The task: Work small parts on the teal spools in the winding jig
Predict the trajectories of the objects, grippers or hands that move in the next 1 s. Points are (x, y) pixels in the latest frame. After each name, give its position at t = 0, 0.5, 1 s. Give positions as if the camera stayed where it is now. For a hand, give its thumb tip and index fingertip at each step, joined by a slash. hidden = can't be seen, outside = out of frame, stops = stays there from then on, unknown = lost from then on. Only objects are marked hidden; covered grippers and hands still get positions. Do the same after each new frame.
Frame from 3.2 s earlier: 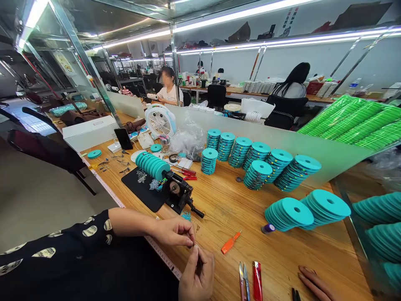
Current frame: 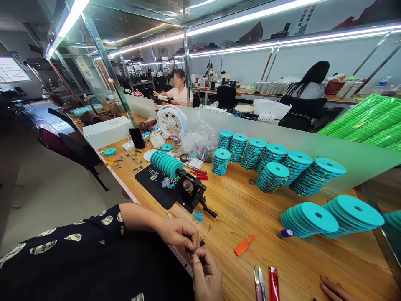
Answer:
left hand: (193, 251)/(189, 251) (193, 252)/(190, 252) (185, 248)/(187, 253)

